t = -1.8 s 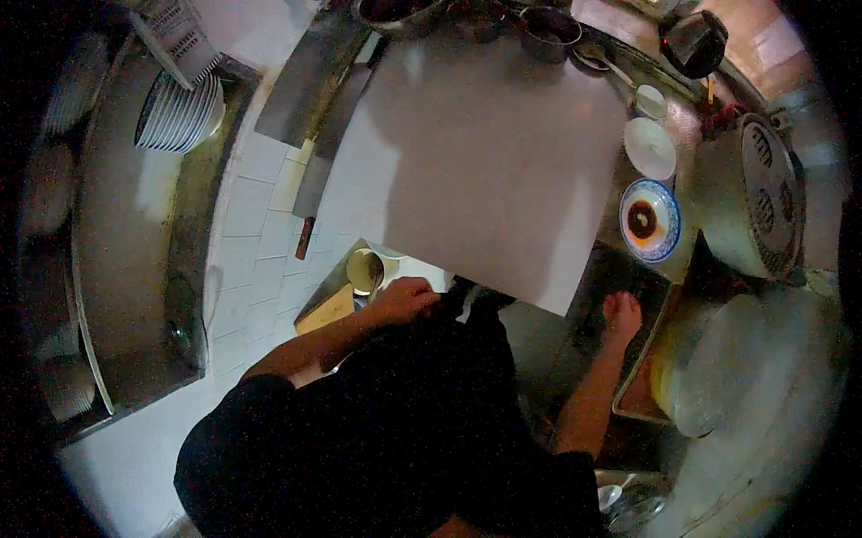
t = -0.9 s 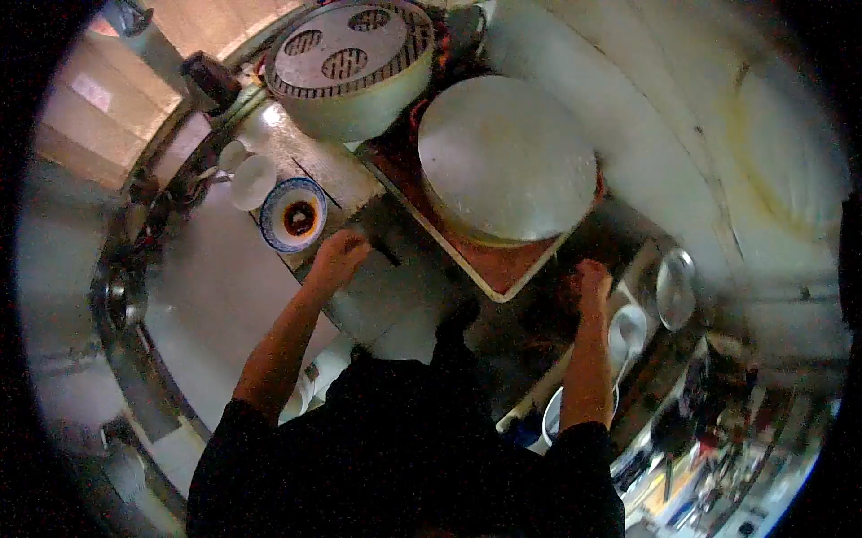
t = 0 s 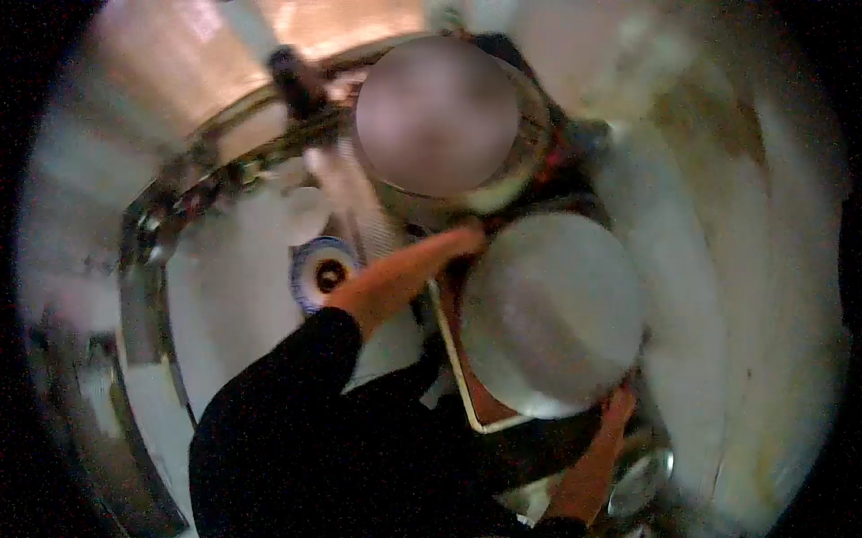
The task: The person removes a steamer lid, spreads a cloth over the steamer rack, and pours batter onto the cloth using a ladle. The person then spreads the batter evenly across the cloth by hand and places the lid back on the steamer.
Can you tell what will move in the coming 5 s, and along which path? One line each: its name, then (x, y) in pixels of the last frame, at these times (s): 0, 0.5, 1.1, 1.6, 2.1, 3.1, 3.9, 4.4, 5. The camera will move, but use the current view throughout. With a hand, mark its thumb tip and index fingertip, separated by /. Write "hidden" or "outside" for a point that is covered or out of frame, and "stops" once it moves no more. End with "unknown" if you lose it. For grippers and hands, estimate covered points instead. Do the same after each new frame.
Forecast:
large round metal steamer lid: (552, 313) (589, 307) (798, 441) (789, 451) (781, 460) (779, 434) stops
slotted metal steamer tier with red handles: (535, 318) (535, 318) (535, 318) (535, 318) (535, 318) (555, 315) (448, 121) (443, 122) (441, 135)
crumpled yellow-brown steamer cloth: hidden hidden (560, 350) (560, 350) (560, 350) (564, 339) (451, 130) (452, 120) (441, 121)
left hand: (488, 237)/(483, 237) (484, 211)/(481, 205) (777, 280)/(766, 264) unknown
right hand: (622, 379)/(615, 387) (641, 394)/(639, 386) (735, 523)/(746, 520) unknown

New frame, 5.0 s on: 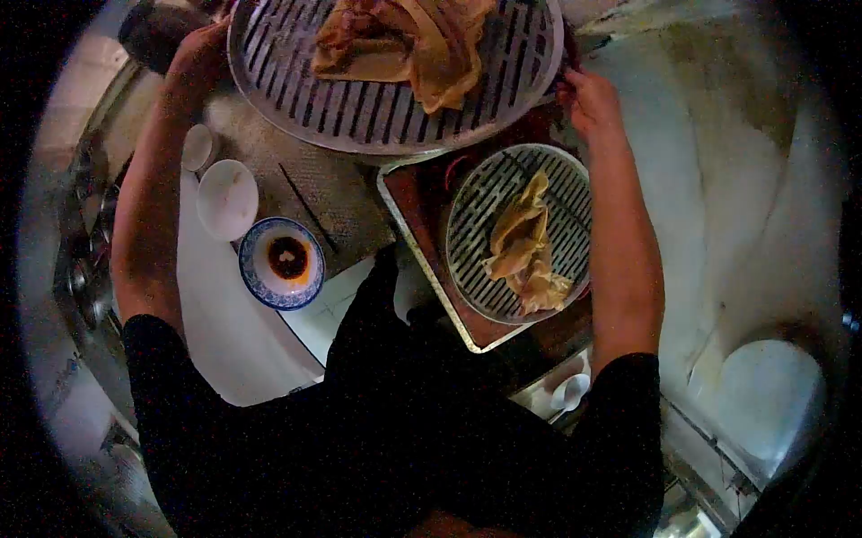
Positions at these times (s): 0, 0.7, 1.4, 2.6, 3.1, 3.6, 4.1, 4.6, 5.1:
slotted metal steamer tier with red handles: (396, 56) (469, 83) stops
crumpled yellow-brown steamer cloth: (401, 43) (430, 34) stops
yellow steamer cloth: (525, 249) (525, 249) (547, 269) (559, 301) (524, 292) (560, 328) (559, 328) (556, 319) (630, 390)
left hand: (234, 17)/(251, 22) (485, 232)/(484, 219) (554, 203)/(553, 191) (522, 338)/(541, 311) (464, 346)/(473, 325) (572, 355)/(583, 343) (596, 350)/(601, 341) (585, 328)/(585, 319) (626, 290)/(628, 266)
right hand: (569, 61)/(564, 63) (581, 315)/(583, 309) (561, 331)/(564, 323) (514, 324)/(518, 317) (478, 348)/(479, 342) (587, 365)/(590, 358) (574, 340)/(579, 328) (539, 344)/(547, 331) (677, 414)/(678, 407)

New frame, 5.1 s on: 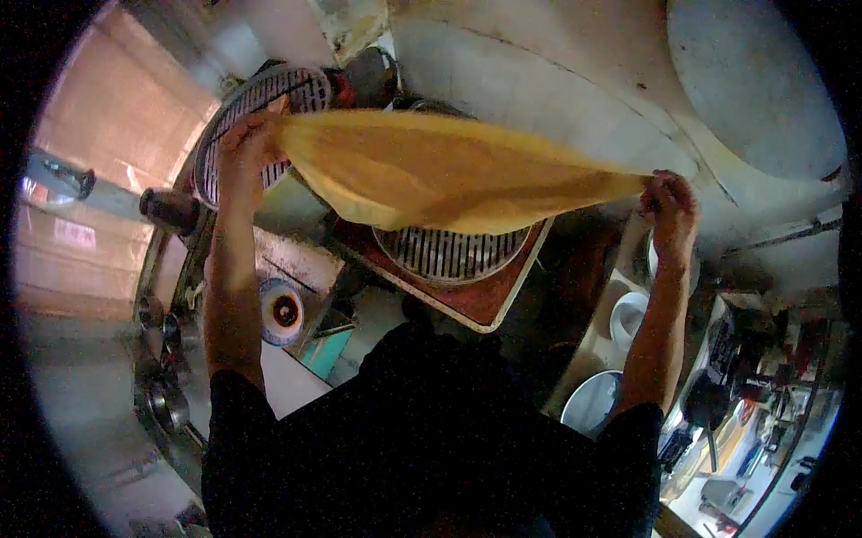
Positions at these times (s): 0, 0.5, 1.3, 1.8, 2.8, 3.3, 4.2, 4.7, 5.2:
yellow steamer cloth: (444, 171) (428, 238) (440, 236) (453, 230) (452, 210) stops
left hand: (271, 123)/(273, 118) (241, 230)/(242, 221) (347, 185)/(346, 186) (360, 176)/(358, 180) (367, 163)/(363, 165) (368, 162)/(364, 164) (371, 165)/(366, 161) (372, 158)/(368, 154) (413, 185)/(416, 175)
right hand: (658, 183)/(653, 178) (670, 254)/(668, 254) (552, 188)/(552, 190) (551, 184)/(552, 185) (540, 162)/(539, 162) (543, 165)/(544, 164) (542, 158)/(541, 159) (551, 168)/(551, 168) (461, 193)/(454, 184)

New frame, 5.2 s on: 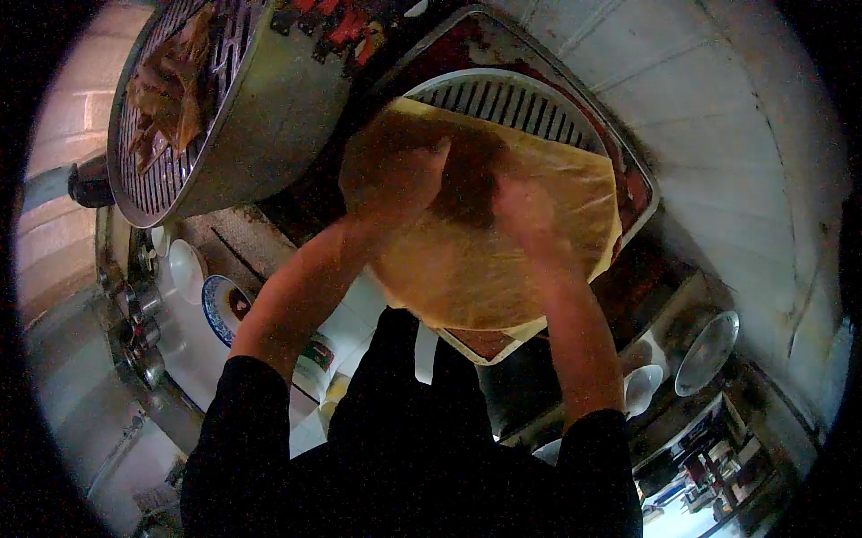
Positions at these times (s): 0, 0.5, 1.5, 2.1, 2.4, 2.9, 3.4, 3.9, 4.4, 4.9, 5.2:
yellow steamer cloth: (481, 222) (475, 219) (476, 213) (489, 217) (488, 219) (481, 220) (486, 222) (482, 228) (481, 233) (478, 241) (479, 243)
left hand: (432, 168)/(440, 146) (406, 92)/(419, 78) (402, 86)/(399, 85) (426, 144)/(430, 131) (411, 146)/(416, 124) (399, 144)/(400, 121) (433, 164)/(444, 132) (490, 184)/(497, 162) (401, 137)/(399, 113) (379, 273)/(375, 258) (410, 330)/(410, 316)
right hand: (508, 198)/(501, 176) (579, 156)/(572, 140) (586, 152)/(587, 146) (523, 198)/(517, 177) (562, 207)/(573, 179) (586, 202)/(592, 181) (554, 208)/(563, 178) (530, 196)/(520, 177) (591, 214)/(601, 202) (536, 322)/(544, 305) (479, 340)/(487, 324)

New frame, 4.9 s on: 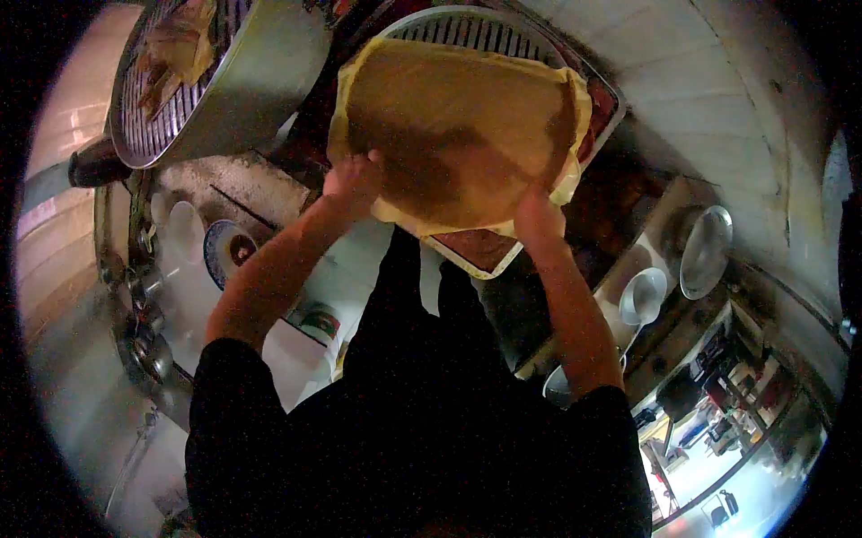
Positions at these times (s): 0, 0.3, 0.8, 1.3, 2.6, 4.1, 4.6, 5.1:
left hand: (371, 177)/(367, 165) (406, 228)/(405, 216) (431, 239)/(442, 199) (403, 234)/(422, 195) (375, 96)/(374, 63) (387, 68)/(394, 49) (411, 224)/(415, 197) (572, 297)/(570, 283)
right hand: (526, 206)/(530, 192) (475, 236)/(480, 220) (447, 232)/(465, 205) (462, 239)/(456, 218) (503, 123)/(511, 89) (542, 122)/(552, 99) (554, 287)/(560, 270) (585, 407)/(592, 404)

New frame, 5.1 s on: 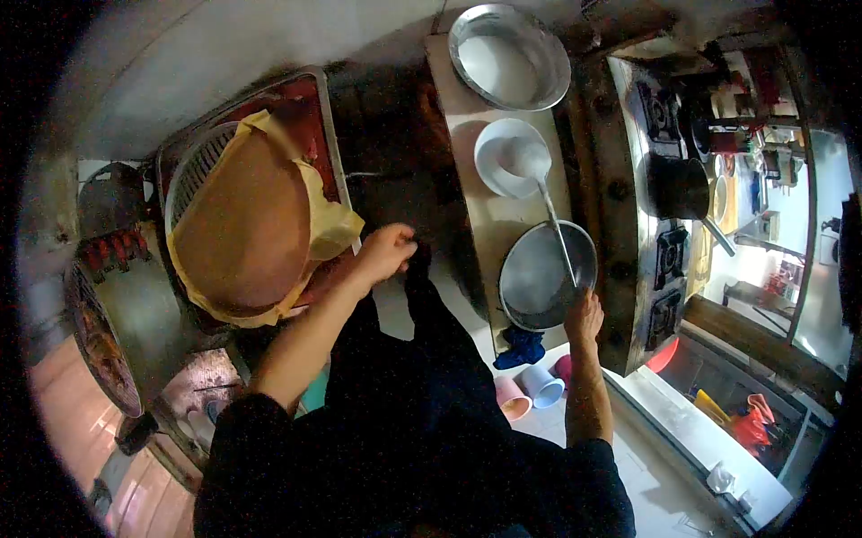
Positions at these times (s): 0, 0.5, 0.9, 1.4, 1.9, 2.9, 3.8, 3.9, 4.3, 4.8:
long-handled metal ladle: (552, 213) (565, 218) (567, 100) (574, 94) (549, 105) (554, 75) (539, 71) (545, 69) (564, 100) (549, 65)
white bowl: (510, 157) (513, 156) (505, 168) (486, 175) (501, 175) (502, 160) stops
left hand: (412, 245)/(409, 233) (490, 175)/(489, 181) (476, 188)/(478, 191) (459, 197)/(459, 199) (476, 186)/(465, 187) (477, 81)/(470, 80) (479, 82)/(476, 83) stops
right hand: (580, 303)/(586, 293) (569, 330)/(574, 327) (624, 209)/(628, 205) (629, 165)/(629, 157) (609, 145)/(605, 158) (632, 147)/(611, 114) (608, 138)/(588, 105) (610, 134)/(588, 100) (631, 171)/(617, 135) (603, 127)/(588, 90)

